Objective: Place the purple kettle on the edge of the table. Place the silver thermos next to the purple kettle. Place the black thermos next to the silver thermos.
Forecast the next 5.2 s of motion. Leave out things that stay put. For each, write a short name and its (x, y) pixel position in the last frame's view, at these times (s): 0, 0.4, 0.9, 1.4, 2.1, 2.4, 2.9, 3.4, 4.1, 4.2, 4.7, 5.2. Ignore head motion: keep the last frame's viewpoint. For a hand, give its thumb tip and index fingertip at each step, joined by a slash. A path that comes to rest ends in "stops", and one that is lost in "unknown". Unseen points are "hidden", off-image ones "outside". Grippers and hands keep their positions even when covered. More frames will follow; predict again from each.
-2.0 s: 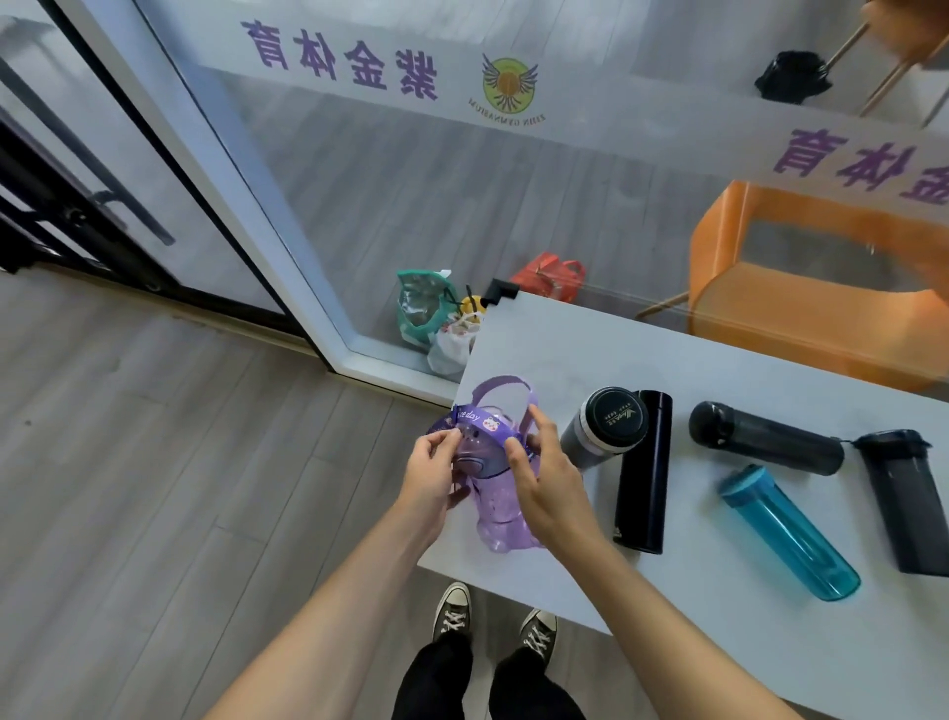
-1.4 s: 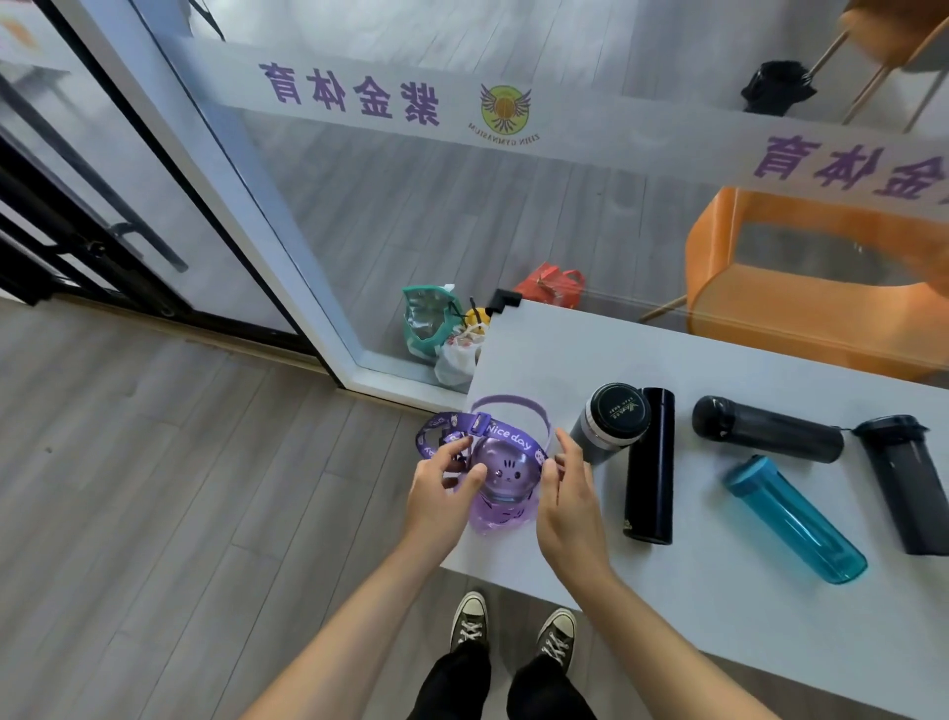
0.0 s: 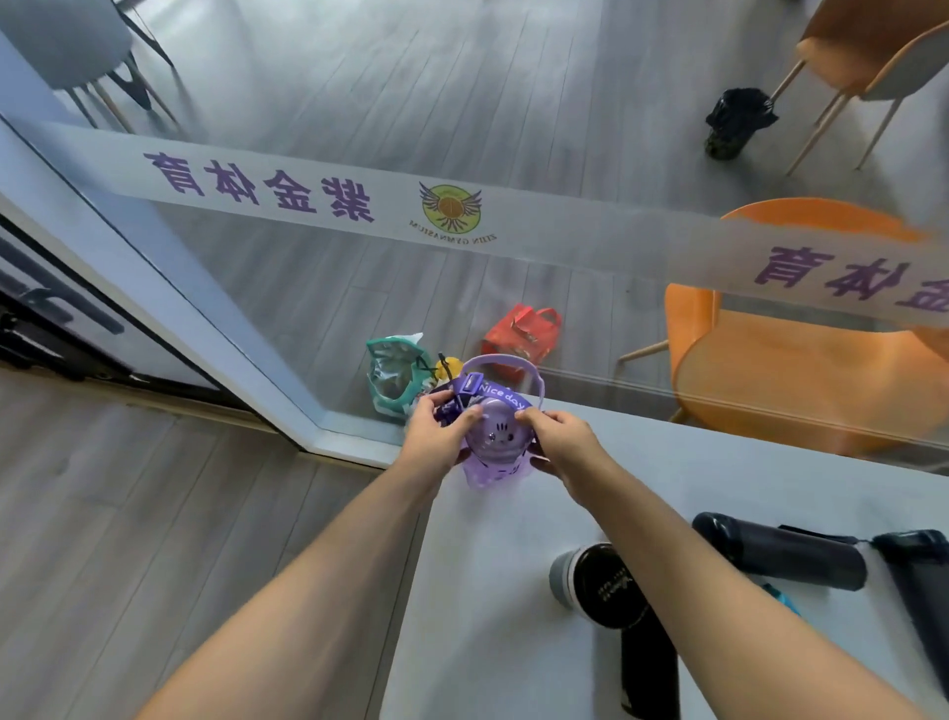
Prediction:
purple kettle with strap: (497, 438) (504, 411) stops
silver thermos with black lid: (593, 582) (593, 582) (593, 582) (593, 582) (593, 582) (599, 582) (597, 576) (615, 465) (616, 426) stops
tall black thermos: (649, 664) (649, 664) (649, 664) (649, 664) (649, 664) (649, 664) (649, 664) (649, 664) (649, 664) (649, 664) (649, 664) (686, 592)
left hand: (480, 408)/(459, 396) (485, 379)/(471, 367) (495, 389)/(478, 370) (499, 391)/(483, 369) (547, 559)/(561, 555) (592, 627)/(588, 563) (576, 618)/(592, 558) (598, 508)/(599, 447) (593, 462)/(611, 396) (594, 461)/(613, 392) (613, 571)/(607, 541) (648, 569)/(662, 550)
right hand: (517, 415)/(522, 425) (523, 382)/(538, 394) (530, 384)/(546, 362) (525, 389)/(538, 377) (658, 562)/(650, 556) (636, 630)/(651, 576) (598, 629)/(618, 555) (622, 500)/(640, 445) (619, 450)/(644, 401) (618, 450)/(645, 400) (676, 574)/(682, 552) (685, 576)/(703, 553)

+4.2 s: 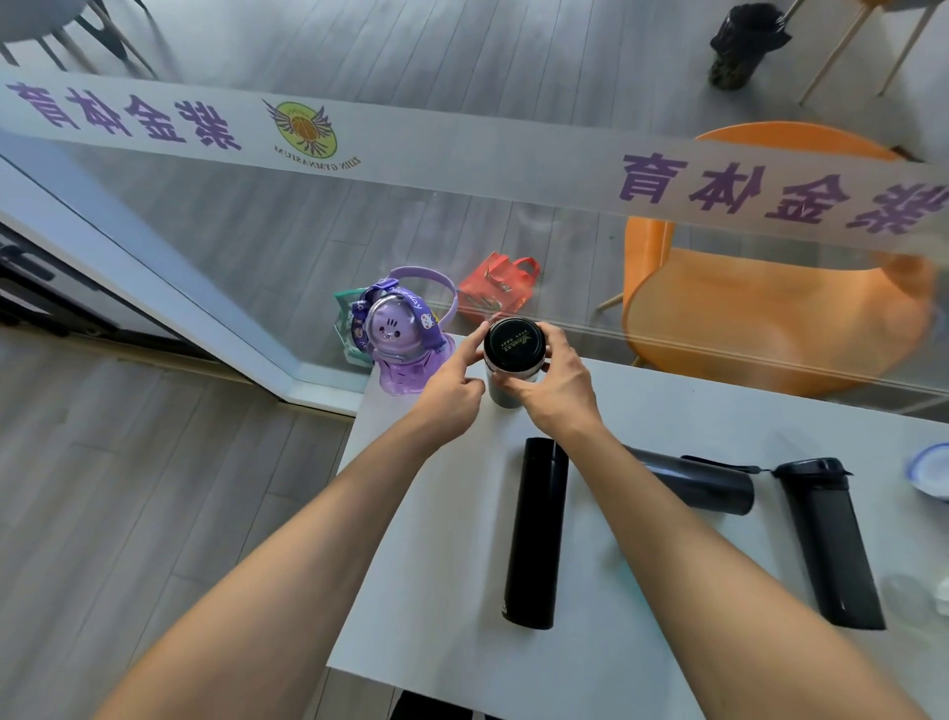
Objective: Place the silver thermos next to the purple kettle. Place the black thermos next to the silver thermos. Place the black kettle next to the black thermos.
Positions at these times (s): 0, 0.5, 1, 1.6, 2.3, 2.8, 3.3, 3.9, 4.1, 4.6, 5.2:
tall black thermos: (535, 531) (535, 531) (547, 509) (555, 516) (615, 387) (621, 381) (603, 364) stops
black kettle with round cap: (690, 482) (690, 482) (690, 482) (690, 482) (690, 482) (690, 482) (690, 482) (690, 482) (690, 482) (682, 480) (736, 451)
left hand: (471, 389)/(492, 321) (499, 495)/(503, 469) (515, 489)/(533, 473) (506, 532)/(531, 501) (582, 417)/(591, 381) (564, 369)/(561, 307) (525, 377)/(526, 313) (555, 450)/(560, 405) (605, 497)/(610, 438) (641, 503)/(636, 449) (764, 490)/(757, 411)
right hand: (492, 377)/(528, 329) (560, 497)/(577, 480) (549, 495)/(576, 476) (519, 543)/(564, 493) (603, 412)/(624, 369) (610, 401)/(637, 356) (588, 383)/(621, 336) (692, 440)/(704, 413) (723, 492)/(725, 468) (722, 506)/(721, 473) (731, 484)/(746, 449)

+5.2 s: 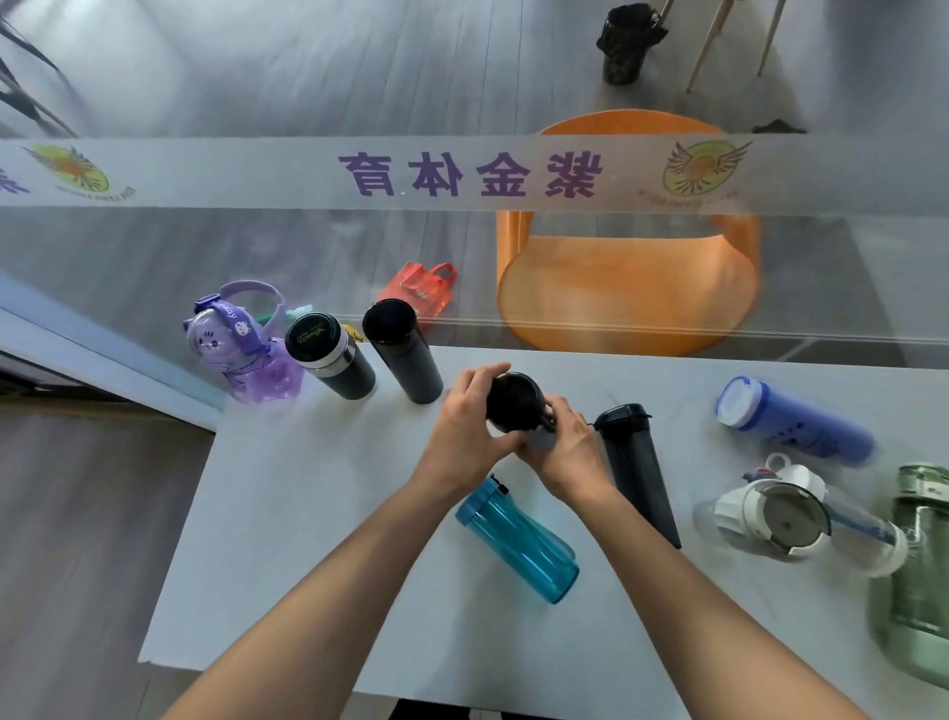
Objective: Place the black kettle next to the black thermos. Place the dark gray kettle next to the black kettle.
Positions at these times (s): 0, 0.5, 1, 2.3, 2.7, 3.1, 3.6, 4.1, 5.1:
black kettle with round cap: (517, 407) (514, 377) (502, 362) (509, 366) (509, 366) (509, 366) (509, 366) (509, 366) (505, 359)
dark gray kettle with wrist strap: (638, 471) (638, 471) (638, 471) (629, 451) (623, 471) (626, 424) (614, 384) (607, 370) (589, 368)
left hand: (524, 435)/(509, 366) (524, 404)/(493, 348) (511, 393)/(476, 330) (606, 470)/(588, 445) (614, 459)/(615, 439) (614, 416)/(616, 406) (606, 383)/(600, 379) (539, 367)/(526, 308) (544, 381)/(534, 326)
right hand: (513, 436)/(534, 404) (503, 406)/(524, 378) (492, 391)/(513, 368) (640, 477)/(669, 449) (637, 465)/(639, 449) (673, 419)/(654, 425) (642, 381)/(643, 380) (626, 361)/(626, 357) (642, 402)/(648, 391)

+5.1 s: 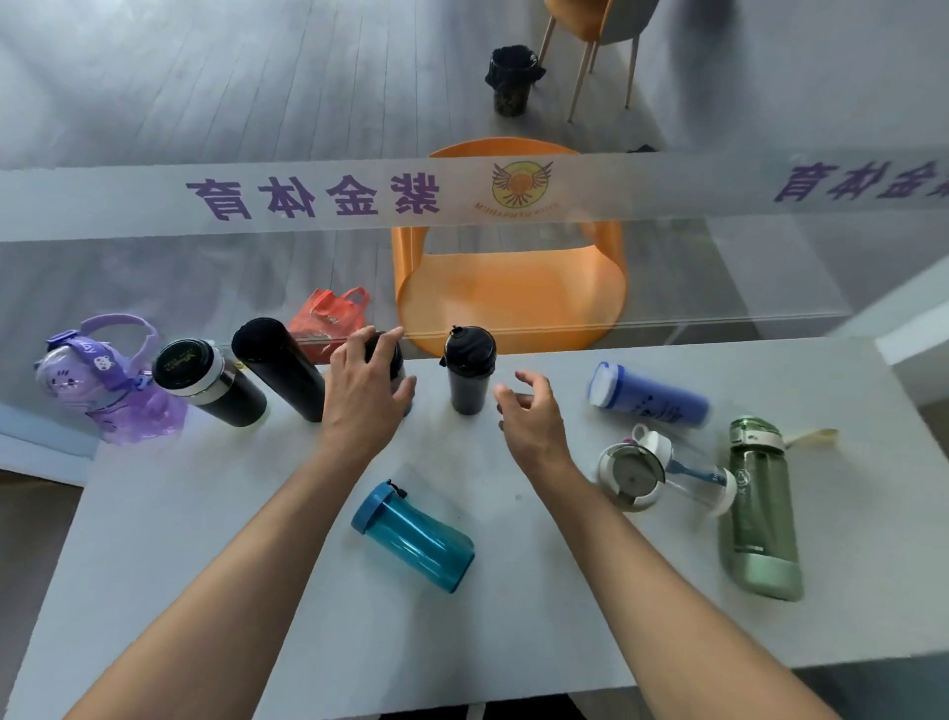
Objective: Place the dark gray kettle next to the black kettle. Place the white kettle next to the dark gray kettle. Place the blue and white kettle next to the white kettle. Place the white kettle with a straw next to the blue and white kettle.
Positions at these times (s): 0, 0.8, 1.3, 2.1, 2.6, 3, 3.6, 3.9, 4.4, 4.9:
white kettle with gray lid: (630, 475) (629, 480) (592, 420) (560, 363) stops
blue and white kettle: (648, 395) (648, 395) (648, 395) (648, 395) (646, 394) (632, 368) (673, 369) (650, 362) stops
left hand: (413, 381)/(399, 331) (610, 486)/(594, 461) (595, 430)/(575, 417) (562, 366)/(538, 356) (573, 430)/(573, 428) (617, 401)/(613, 387) (661, 396)/(651, 364) (637, 396)/(629, 356) (630, 401)/(618, 370) (640, 469)/(655, 481)
right hand: (500, 389)/(510, 381) (656, 487)/(656, 483) (609, 418)/(610, 414) (585, 350)/(583, 356) (613, 406)/(620, 358) (635, 386)/(641, 338) (699, 350)/(683, 357) (678, 341)/(658, 350) (704, 339)/(688, 346) (680, 441)/(669, 443)

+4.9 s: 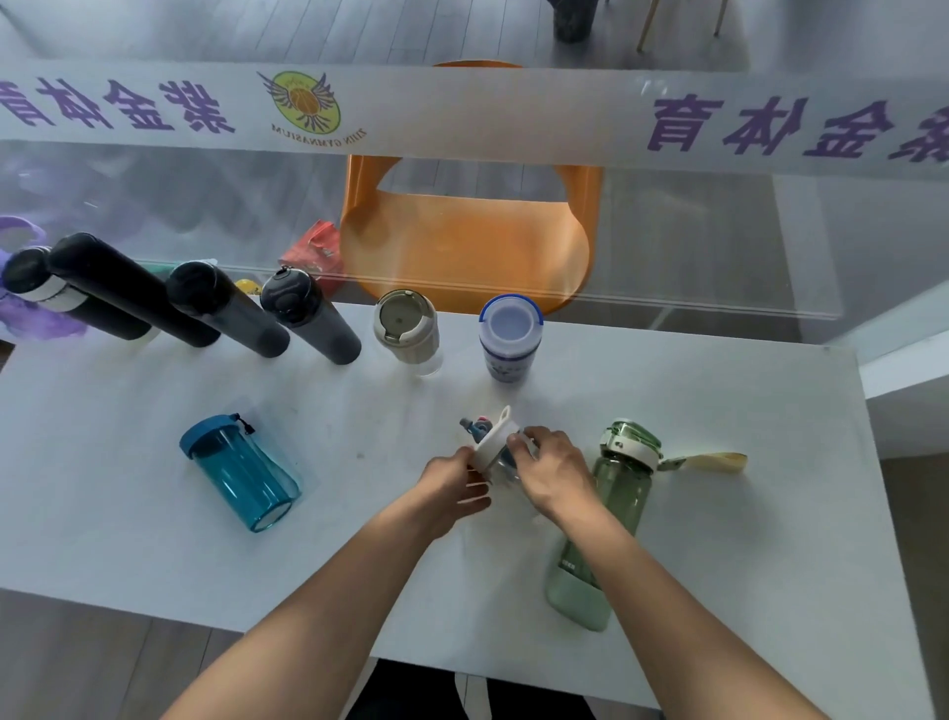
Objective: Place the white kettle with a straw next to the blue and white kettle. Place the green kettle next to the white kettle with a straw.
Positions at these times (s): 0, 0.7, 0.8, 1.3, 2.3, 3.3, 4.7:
white kettle with a straw: (512, 456) (516, 475) (526, 475) (578, 409) (616, 369) stops
green kettle: (605, 524) (605, 524) (605, 524) (605, 524) (605, 524) (628, 533) (756, 370)
left hand: (471, 453)/(487, 470) (484, 514)/(483, 492) (490, 513)/(493, 492) (559, 441)/(561, 421) (601, 404)/(595, 376) (632, 511)/(629, 478) (721, 414)/(765, 361)
right hand: (512, 432)/(520, 432) (529, 506)/(538, 494) (535, 505)/(544, 490) (614, 411)/(617, 401) (649, 370)/(652, 359) (678, 487)/(672, 496) (749, 404)/(807, 355)

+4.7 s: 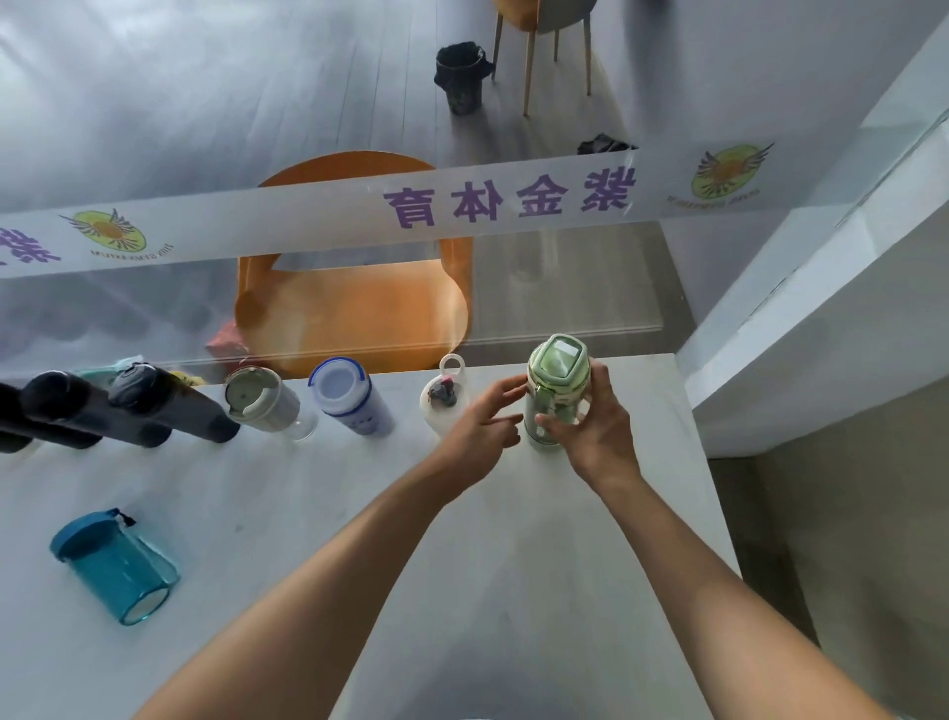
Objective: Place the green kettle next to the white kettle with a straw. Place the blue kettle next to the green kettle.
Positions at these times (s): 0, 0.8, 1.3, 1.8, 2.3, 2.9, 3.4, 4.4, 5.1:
green kettle: (556, 389) (561, 391) (555, 382) (543, 369) (545, 382) stops
translucent teal-blue kettle: (114, 566) (114, 566) (114, 566) (114, 566) (114, 566) (114, 566) (114, 566) (52, 570) (148, 556)
left hand: (506, 434)/(531, 383) (525, 445)/(540, 382) (483, 422)/(459, 355) (466, 421)/(458, 360) (466, 428)/(454, 364) (290, 532)/(286, 512) (71, 600)/(66, 577) outside (79, 581)/(93, 555)
right hand: (537, 421)/(574, 372) (540, 418)/(583, 370) (537, 415)/(574, 366) (523, 402)/(560, 349) (535, 415)/(575, 380) (350, 506)/(347, 476) (115, 566)/(121, 533) (23, 523)/(48, 515) (149, 569)/(172, 534)

